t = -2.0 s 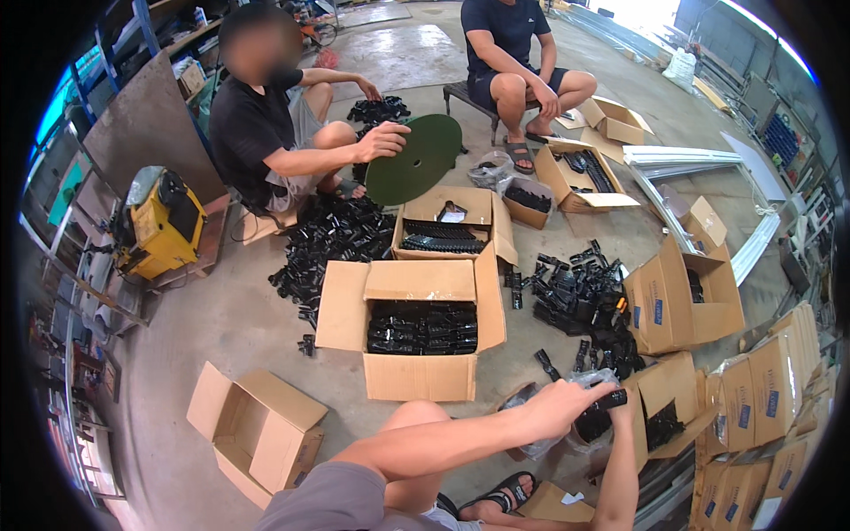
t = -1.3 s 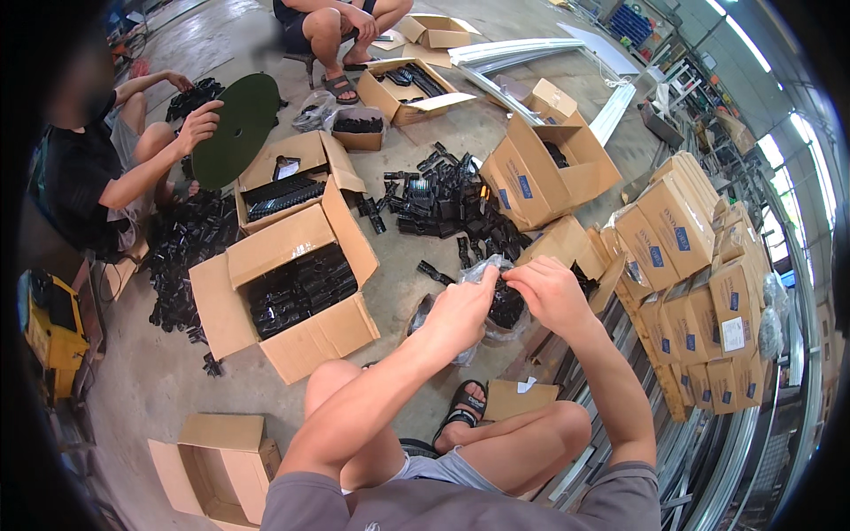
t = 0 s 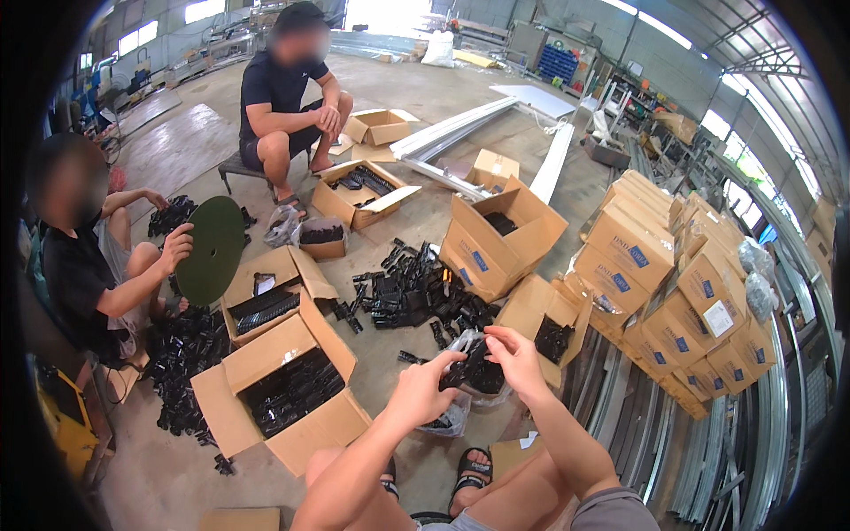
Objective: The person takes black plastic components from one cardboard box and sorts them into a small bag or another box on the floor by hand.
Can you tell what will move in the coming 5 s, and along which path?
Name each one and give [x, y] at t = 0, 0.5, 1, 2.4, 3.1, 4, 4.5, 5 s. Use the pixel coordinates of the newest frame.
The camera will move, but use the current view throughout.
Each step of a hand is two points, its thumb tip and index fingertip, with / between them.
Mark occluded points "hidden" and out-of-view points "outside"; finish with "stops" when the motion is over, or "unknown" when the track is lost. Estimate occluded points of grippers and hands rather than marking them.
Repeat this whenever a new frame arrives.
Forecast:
black plastic tubular connector: [469, 361] [473, 364] [480, 370] [440, 306] [447, 312] [469, 338] [479, 349] [475, 351]
left hand: [453, 393]/[460, 358] [466, 396]/[468, 357] [481, 402]/[477, 363] [442, 324]/[428, 300] [454, 327]/[440, 301] [471, 356]/[457, 322] [479, 376]/[464, 335] [476, 376]/[462, 337]
right hand: [488, 338]/[483, 332] [489, 344]/[487, 338] [496, 346]/[488, 342] [420, 404]/[428, 408] [419, 404]/[429, 407] [502, 330]/[500, 319] [499, 341]/[499, 332] [491, 344]/[491, 333]

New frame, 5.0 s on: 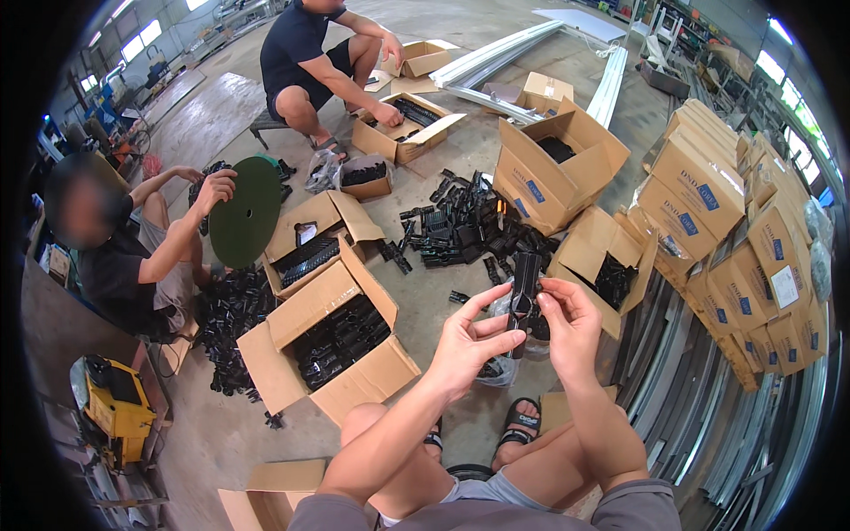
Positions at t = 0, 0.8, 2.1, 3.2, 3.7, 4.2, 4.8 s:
black plastic tubular connector: [522, 304] [534, 304] [525, 308] [499, 301] [507, 320] [512, 330] [513, 337]
left hand: [521, 336]/[508, 286] [530, 345]/[522, 290] [520, 346]/[511, 293] [480, 297]/[477, 295] [511, 346]/[506, 298] [510, 362]/[505, 322] [508, 373]/[509, 333]
right hand: [542, 296]/[542, 282] [556, 289]/[549, 303] [551, 297]/[553, 298] [513, 322]/[518, 309] [508, 325]/[511, 293] [524, 318]/[526, 297] [520, 329]/[522, 304]

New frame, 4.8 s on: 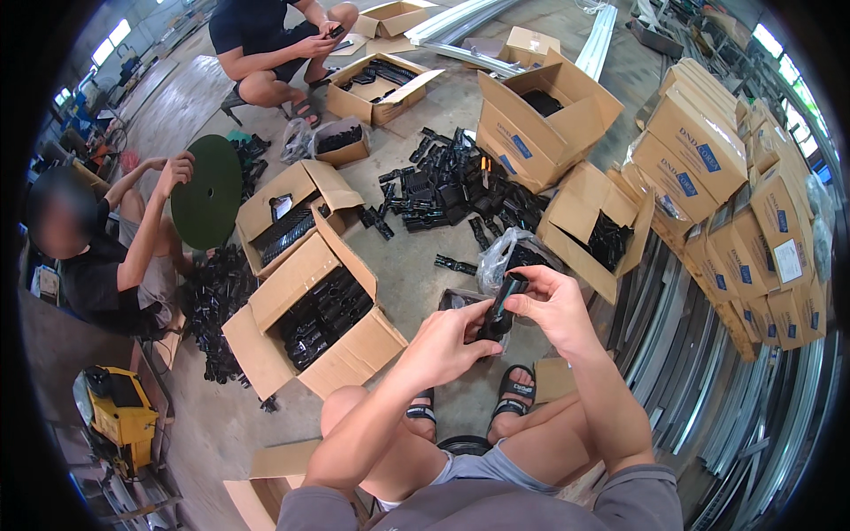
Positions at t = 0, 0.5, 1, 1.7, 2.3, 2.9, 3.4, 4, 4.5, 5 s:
black plastic tubular connector: [499, 309] [475, 296] [486, 281] [490, 265] [499, 288] [502, 299] [507, 289] [510, 290] [512, 299] [512, 301]
left hand: [495, 349]/[495, 304] [468, 323]/[467, 290] [479, 314]/[473, 281] [485, 297]/[477, 264] [479, 316]/[485, 282] [484, 328]/[498, 283] [494, 325]/[503, 269] [495, 324]/[506, 268] [493, 323]/[511, 271] [500, 333]/[517, 274]
right hand: [506, 301]/[507, 272] [538, 242]/[533, 242] [525, 274]/[525, 269] [532, 270]/[534, 267] [536, 272]/[534, 261] [530, 287]/[531, 265] [538, 281]/[531, 259] stops

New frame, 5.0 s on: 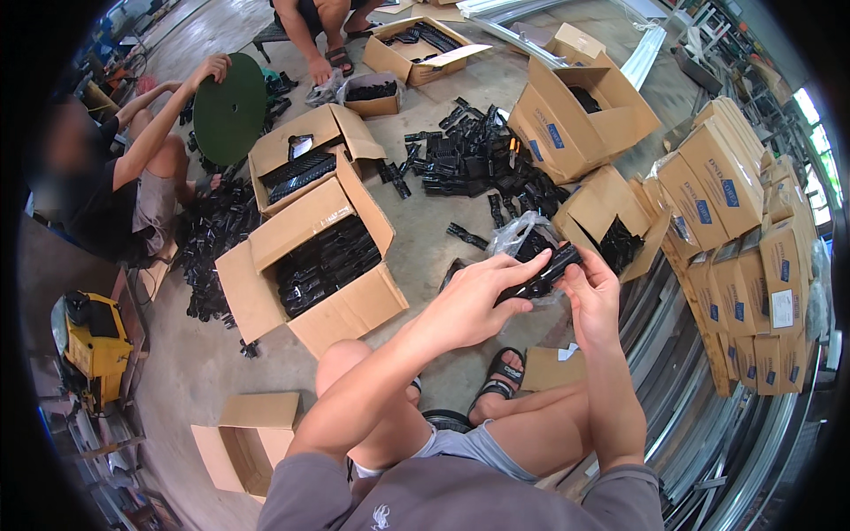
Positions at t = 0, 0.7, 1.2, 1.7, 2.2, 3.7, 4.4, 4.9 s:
black plastic tubular connector: [541, 277] [526, 242] [475, 200] [517, 195] [517, 199] [541, 249] [560, 251] [552, 249]
left hand: [523, 307]/[553, 251] [526, 281]/[522, 214] [492, 214]/[465, 163] [521, 225]/[500, 167] [527, 232]/[507, 173] [535, 288]/[535, 215] [550, 292]/[550, 219] [546, 291]/[548, 218]
right hand: [569, 264]/[563, 242] [555, 238]/[543, 236] [470, 310]/[474, 304] [464, 305]/[469, 302] [543, 221]/[544, 209] [564, 244]/[566, 241] [578, 253]/[579, 242] [574, 257]/[572, 250]

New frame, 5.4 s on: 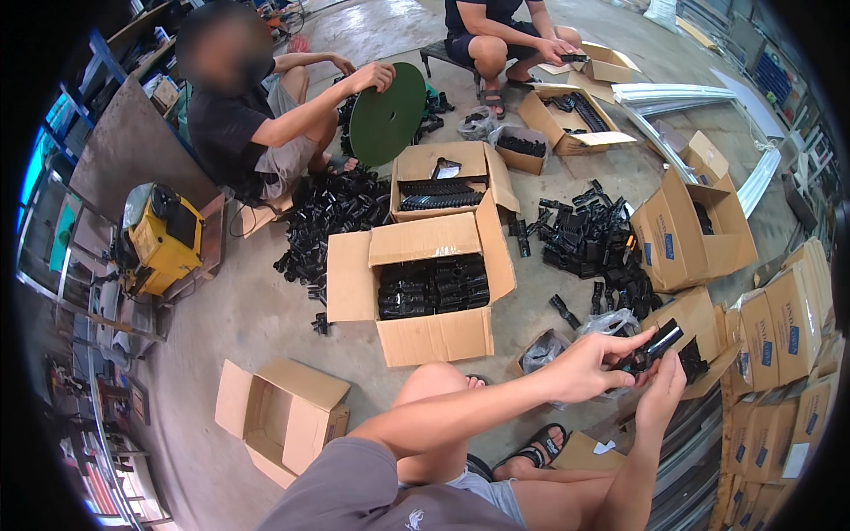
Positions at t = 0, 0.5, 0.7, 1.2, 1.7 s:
black plastic tubular connector: [645, 354] [591, 286] [455, 272] hidden hidden
left hand: [626, 382]/[655, 325] [529, 297]/[583, 281] [438, 277]/[464, 264] [454, 307]/[463, 284] [455, 316]/[454, 304]
right hand: [673, 348]/[656, 367] [681, 350]/[666, 376] [688, 352]/[671, 376] [665, 346]/[647, 369] [588, 311]/[595, 312]

